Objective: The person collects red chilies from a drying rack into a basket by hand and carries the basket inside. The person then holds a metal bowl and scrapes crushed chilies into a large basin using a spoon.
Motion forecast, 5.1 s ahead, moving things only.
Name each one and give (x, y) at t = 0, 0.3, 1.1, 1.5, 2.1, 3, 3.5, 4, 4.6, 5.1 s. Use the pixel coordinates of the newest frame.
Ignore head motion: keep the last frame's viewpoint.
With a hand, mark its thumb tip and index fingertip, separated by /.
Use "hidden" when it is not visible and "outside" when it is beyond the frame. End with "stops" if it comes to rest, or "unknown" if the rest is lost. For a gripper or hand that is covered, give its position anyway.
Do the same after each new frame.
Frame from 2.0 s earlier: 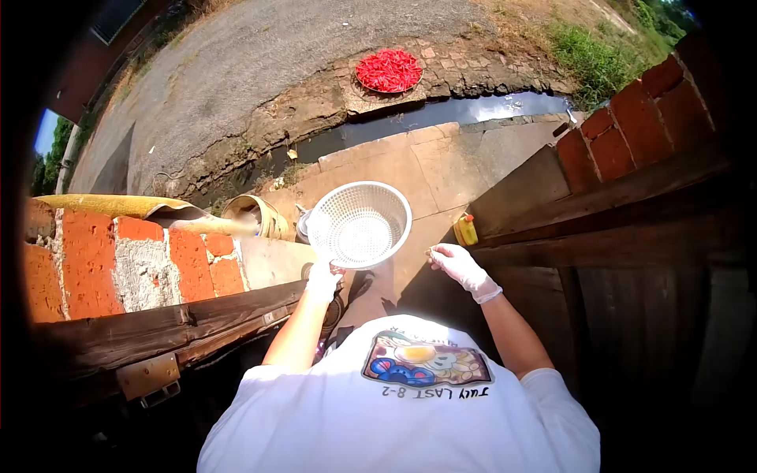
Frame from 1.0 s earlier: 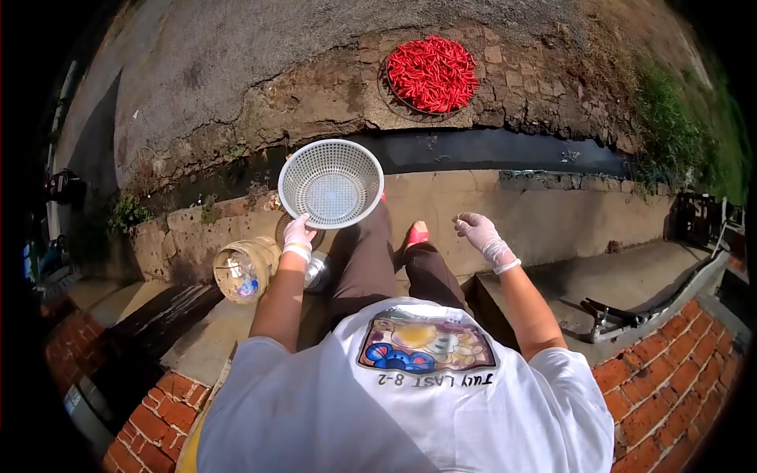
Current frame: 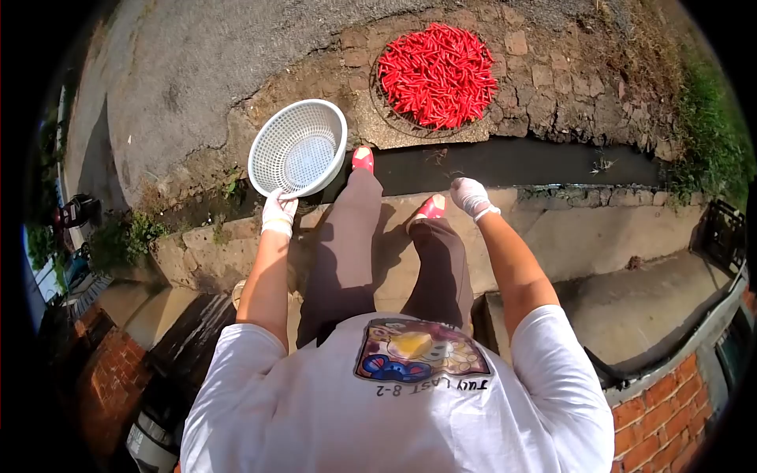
white plastic colander basket: (298, 150) (300, 99) (338, 57) (340, 52) (336, 56) (344, 59) stops
handful of red chilies: hidden hidden hidden hidden hidden hidden (448, 62) (445, 61) (443, 60) (426, 56)
left hand: (277, 189)/(281, 188) (281, 129)/(285, 131) (320, 77)/(321, 77) (324, 74)/(325, 74) (323, 81)/(326, 81) (408, 52)/(410, 43) (442, 52)/(434, 34) (447, 54)/(440, 37) (442, 62)/(440, 46) (423, 61)/(420, 42)
right hand: (453, 189)/(453, 189) (414, 159)/(414, 163) (411, 123)/(410, 124) (405, 119)/(405, 122) (445, 99)/(445, 101) (481, 72)/(484, 72) (463, 56)/(477, 63) (450, 51)/(464, 55) (445, 58)/(451, 57) (429, 55)/(432, 52)

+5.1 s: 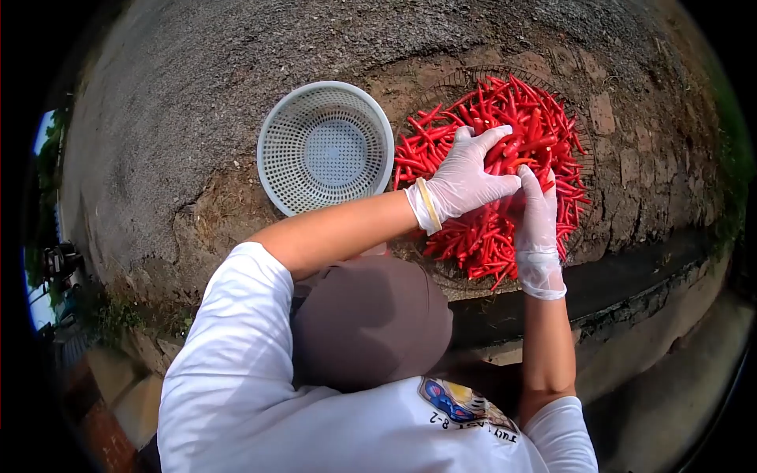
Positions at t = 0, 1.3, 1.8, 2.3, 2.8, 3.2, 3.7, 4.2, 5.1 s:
handful of red chilies: (511, 163) (340, 153) stops
left hand: (514, 185)/(501, 128) (436, 184)/(431, 153) (476, 214)/(474, 155) (498, 198)/(488, 143) (490, 187)/(482, 143) (489, 187)/(484, 144) unknown
right hand: (526, 168)/(528, 155) (544, 222)/(554, 221) (547, 229)/(567, 232) (528, 189)/(555, 198) (563, 196)/(574, 193) (539, 187)/(558, 185) (596, 203)/(600, 198) (578, 197)/(581, 192) (583, 200)/(583, 192)

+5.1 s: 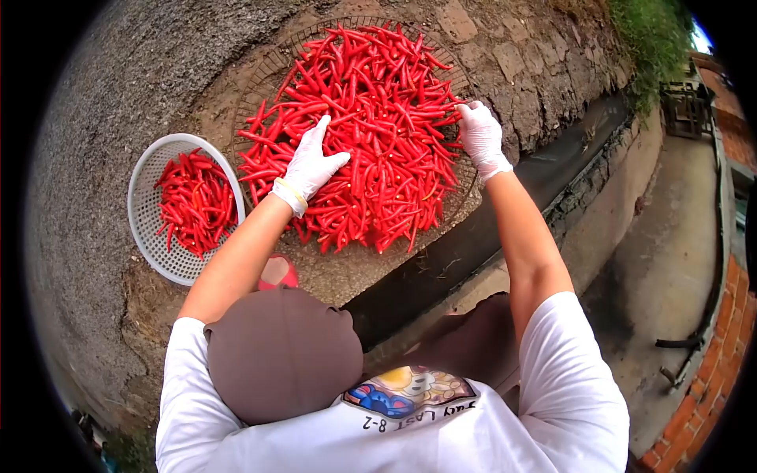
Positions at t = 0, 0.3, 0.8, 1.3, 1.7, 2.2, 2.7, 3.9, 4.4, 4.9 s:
single red chili: hidden hidden hidden hidden hidden hidden (459, 102) (520, 123) hidden hidden
right hand: (464, 116)/(461, 107) (458, 117)/(452, 108) (434, 123)/(437, 121) (459, 115)/(465, 112) (474, 100)/(472, 106) (476, 107)/(494, 104) (465, 109)/(469, 105) (530, 128)/(517, 114) (473, 139)/(474, 142) (448, 145)/(454, 145)

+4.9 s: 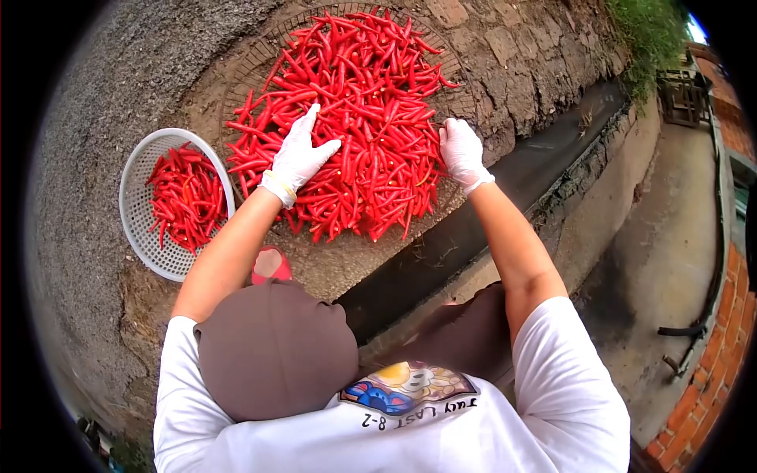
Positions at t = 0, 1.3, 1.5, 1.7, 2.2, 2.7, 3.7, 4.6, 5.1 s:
handful of red chilies: hidden hidden hidden (360, 128) (351, 122) (355, 117) (175, 152) (186, 200) (186, 200)
left hand: (338, 143)/(312, 104) (344, 138)/(314, 99) (350, 130)/(317, 92) (351, 123)/(317, 89) (347, 105)/(326, 86) (352, 93)/(335, 78) (154, 166)/(145, 135) (315, 218)/(309, 153) (337, 211)/(358, 148)
right hand: (441, 129)/(447, 130) (416, 121)/(418, 117) (390, 100)/(396, 103) (378, 103)/(398, 98) (361, 100)/(371, 92) (367, 91)/(370, 80) (163, 150)/(175, 111) (391, 224)/(414, 153) (378, 214)/(382, 153)

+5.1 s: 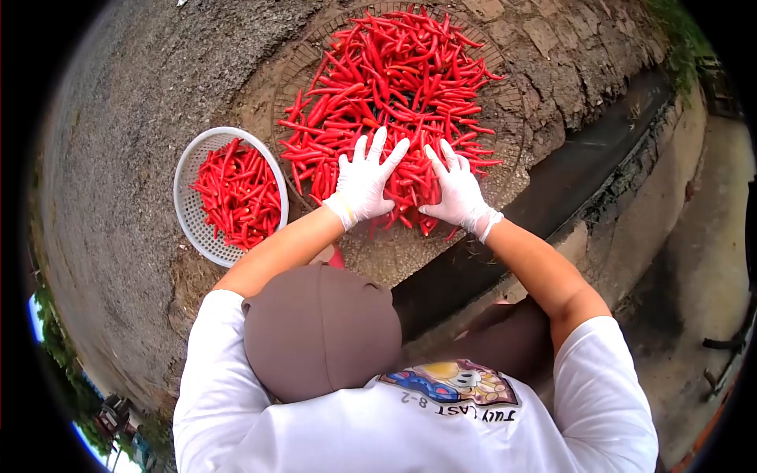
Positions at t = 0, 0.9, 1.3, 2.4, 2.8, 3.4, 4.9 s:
left hand: (387, 203)/(406, 141) (397, 227)/(424, 178) (388, 178)/(415, 139) (386, 215)/(376, 207) (382, 142)/(367, 128) (420, 217)/(438, 199) (417, 202)/(426, 192)
right hand: (428, 207)/(430, 146) (452, 222)/(444, 166) (448, 170)/(439, 139) (446, 214)/(452, 208) (453, 159)/(464, 151) (463, 202)/(473, 182) (466, 200)/(474, 184)

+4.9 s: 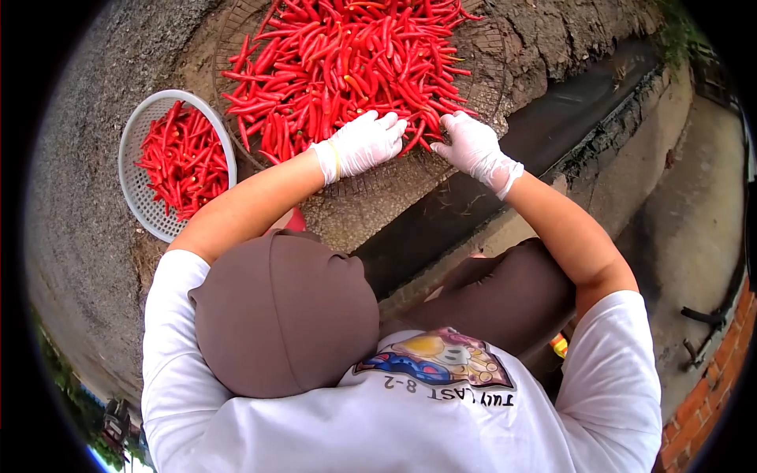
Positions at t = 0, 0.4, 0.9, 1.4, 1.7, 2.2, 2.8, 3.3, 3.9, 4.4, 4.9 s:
left hand: (382, 150)/(393, 139) (366, 101)/(376, 91) (294, 89)/(283, 47) (234, 69)/(213, 39) (221, 46)/(215, 47) (224, 59)/(230, 56) (218, 63)/(223, 57) (224, 29)/(229, 35) (216, 41)/(226, 48) (220, 59)/(224, 56) (224, 68)/(226, 59)
right hand: (438, 147)/(448, 129) (442, 126)/(449, 119) (440, 66)/(449, 59) (498, 57)/(522, 42) (501, 71)/(488, 77) (514, 76)/(498, 80) (517, 80)/(502, 80) (509, 60)/(494, 72) (504, 60)/(488, 71) (498, 66)/(490, 77) (475, 114)/(467, 113)

